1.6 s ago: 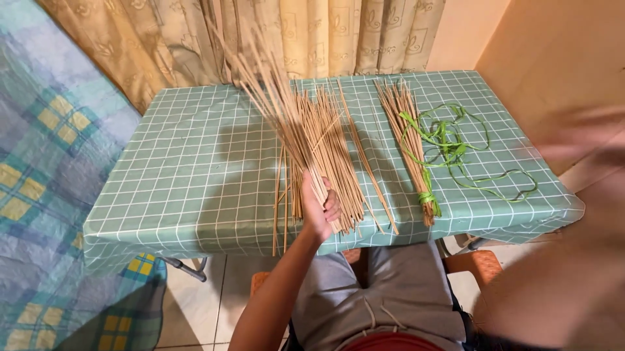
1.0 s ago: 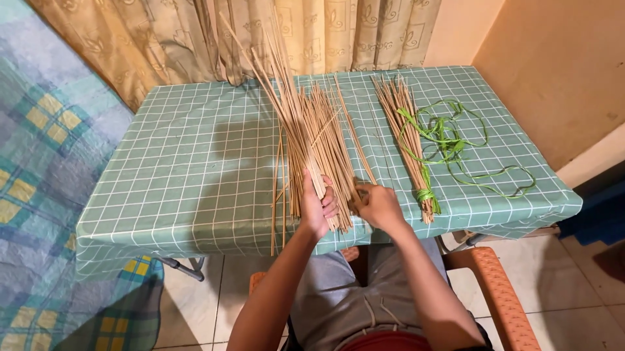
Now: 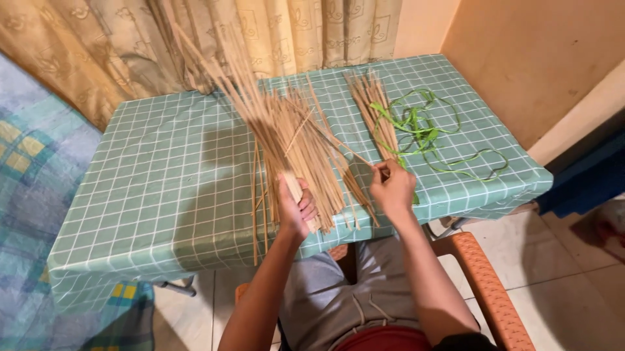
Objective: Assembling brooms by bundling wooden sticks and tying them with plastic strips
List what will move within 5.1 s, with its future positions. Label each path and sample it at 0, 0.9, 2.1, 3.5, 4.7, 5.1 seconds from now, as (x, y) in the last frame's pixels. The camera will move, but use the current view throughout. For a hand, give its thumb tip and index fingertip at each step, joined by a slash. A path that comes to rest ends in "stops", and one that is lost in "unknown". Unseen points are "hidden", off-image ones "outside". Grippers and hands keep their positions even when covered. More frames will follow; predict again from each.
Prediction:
large bundle of wooden sticks: (262, 125) (226, 134) (242, 139) (251, 134) (255, 136) (233, 131)
left hand: (278, 175)/(304, 184) (289, 170)/(300, 191) (299, 178)/(304, 205) (315, 180)/(316, 189) (317, 180)/(325, 195) (299, 178)/(300, 194)
right hand: (376, 170)/(376, 170) (317, 217)/(318, 218) (362, 191)/(365, 190) (320, 221)/(318, 220) (340, 203)/(332, 213) (335, 205)/(339, 190)

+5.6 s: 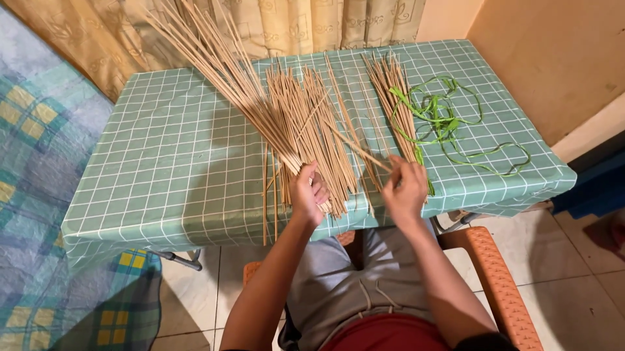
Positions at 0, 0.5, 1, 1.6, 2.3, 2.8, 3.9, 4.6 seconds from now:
large bundle of wooden sticks: (254, 111) (283, 98) (315, 82) (325, 73) (290, 103) (258, 143) (222, 146) (194, 135)
green plastic strip: hidden hidden hidden hidden hidden (432, 99) (328, 113) (321, 127)
single wooden stick: (359, 150) (390, 109) stops
left hand: (314, 165)/(311, 179) (333, 151)/(338, 166) (360, 132)/(365, 158) (368, 134)/(365, 163) (375, 150)/(377, 173) (342, 154)/(349, 177) (320, 115)/(340, 131) (312, 111)/(323, 114)
right hand: (394, 173)/(386, 162) (384, 180)/(373, 171) (367, 186)/(361, 177) (395, 200)/(402, 177) (402, 173)/(388, 161) (427, 113)/(427, 114) (347, 144)/(341, 147) (347, 159)/(340, 162)

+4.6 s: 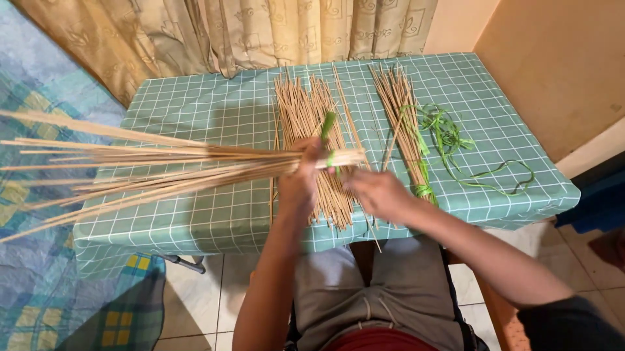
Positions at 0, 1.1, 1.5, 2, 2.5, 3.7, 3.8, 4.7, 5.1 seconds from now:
large bundle of wooden sticks: (205, 166) (227, 168) (212, 171) (209, 171) (240, 176) (198, 184) (208, 187) (217, 187) (192, 196)
green plastic strip: (329, 156) (321, 174) (335, 171) (347, 181) (344, 204) (335, 190) (346, 212) (319, 198) (329, 198)
left hand: (321, 143)/(332, 144) (312, 156)/(314, 163) (322, 166)/(326, 172) (338, 172)/(340, 179) (329, 181)/(335, 186) (325, 180)/(328, 182) (335, 197)/(339, 199) (304, 177)/(305, 178) (316, 182)/(317, 179)
right hand: (354, 186)/(347, 190) (358, 152)/(353, 147) (350, 195)/(355, 197) (352, 217)/(348, 216) (357, 175)/(360, 173) (362, 216)/(355, 226) (369, 176)/(364, 188) (327, 224)/(326, 227) (340, 203)/(337, 205)

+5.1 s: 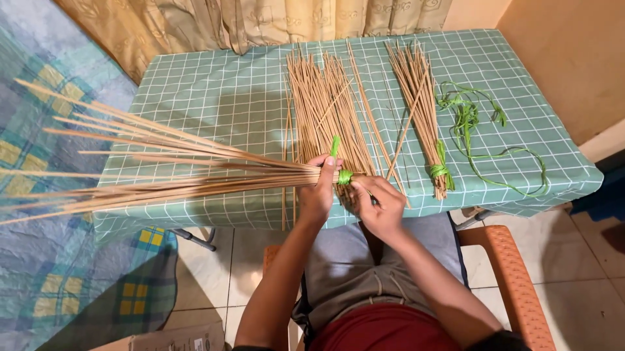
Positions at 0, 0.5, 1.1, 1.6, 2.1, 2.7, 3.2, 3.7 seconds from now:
large bundle of wooden sticks: (207, 172) (244, 161) (252, 165) (257, 152) (239, 155) (242, 170) (220, 175) (243, 123)
green plastic strip: (343, 175) (331, 183) (346, 192) (345, 195) (350, 199) (356, 197) (350, 191) (352, 173)
left hand: (330, 159)/(330, 157) (321, 162)/(322, 160) (342, 175)/(341, 169) (350, 180)/(343, 160) (355, 183)/(353, 174) (355, 191)/(356, 182) (349, 186)/(349, 176) (340, 140)/(333, 131)
right hand: (355, 181)/(351, 183) (365, 175)/(363, 173) (358, 159)/(359, 157) (346, 175)/(348, 169) (351, 181)/(349, 176) (355, 176)/(354, 170) (355, 174)/(347, 175) (370, 181)/(362, 183)

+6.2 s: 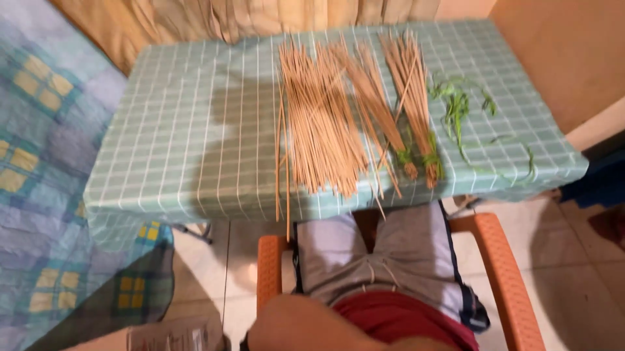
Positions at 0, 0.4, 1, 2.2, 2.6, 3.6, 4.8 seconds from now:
small bunch of wooden sticks: hidden hidden hidden hidden (359, 126) (338, 154) (323, 132)

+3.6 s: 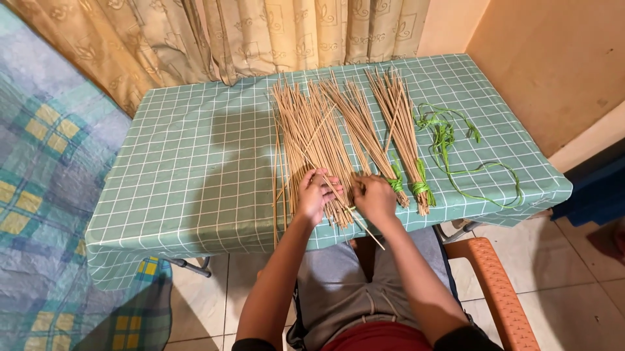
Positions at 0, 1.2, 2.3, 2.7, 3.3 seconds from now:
small bunch of wooden sticks: (332, 189) (316, 170) (290, 164) (282, 161) (304, 155)
left hand: (317, 171)/(324, 170) (315, 168)/(320, 162) (290, 170)/(300, 169) (287, 170)/(298, 170) (307, 172)/(316, 173)
right hand: (355, 188)/(356, 182) (332, 204)/(329, 198) (341, 224)/(339, 207) (342, 237)/(326, 220) (349, 203)/(352, 196)

